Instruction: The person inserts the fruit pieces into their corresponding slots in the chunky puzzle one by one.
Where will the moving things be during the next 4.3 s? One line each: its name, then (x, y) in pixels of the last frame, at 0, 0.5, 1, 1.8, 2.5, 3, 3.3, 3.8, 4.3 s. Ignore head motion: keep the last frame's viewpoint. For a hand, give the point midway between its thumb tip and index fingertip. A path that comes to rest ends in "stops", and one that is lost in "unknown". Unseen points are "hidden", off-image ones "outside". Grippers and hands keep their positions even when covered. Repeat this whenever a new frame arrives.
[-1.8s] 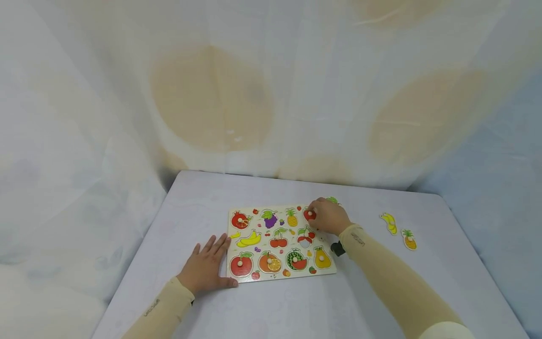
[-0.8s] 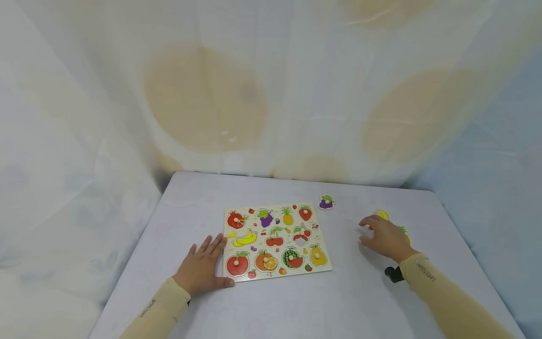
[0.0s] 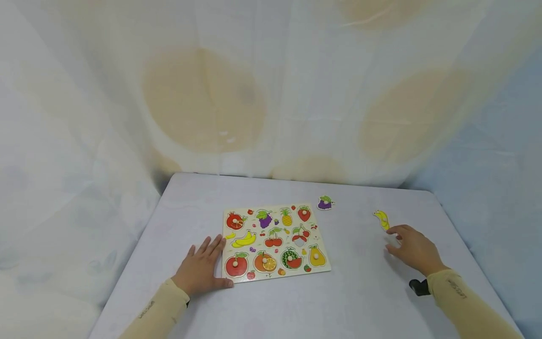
pineapple puzzle piece: hidden (403, 236) (402, 236) (402, 236) (395, 232) (370, 223) (349, 220) (319, 213) (300, 213)
right hand: (387, 242) (400, 241) (401, 241) (401, 240) (393, 236) (368, 228) (347, 223) (316, 217) (298, 217)

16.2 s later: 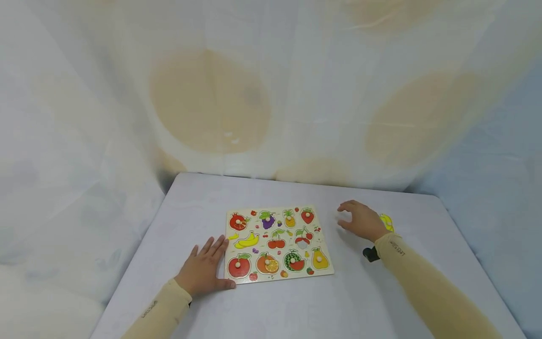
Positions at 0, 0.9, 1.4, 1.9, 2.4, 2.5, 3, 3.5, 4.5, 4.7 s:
yellow banana puzzle piece: (387, 222) (386, 223) (381, 223) (382, 223) (383, 225) (383, 225) (382, 226) (377, 224) (297, 231) (278, 232)

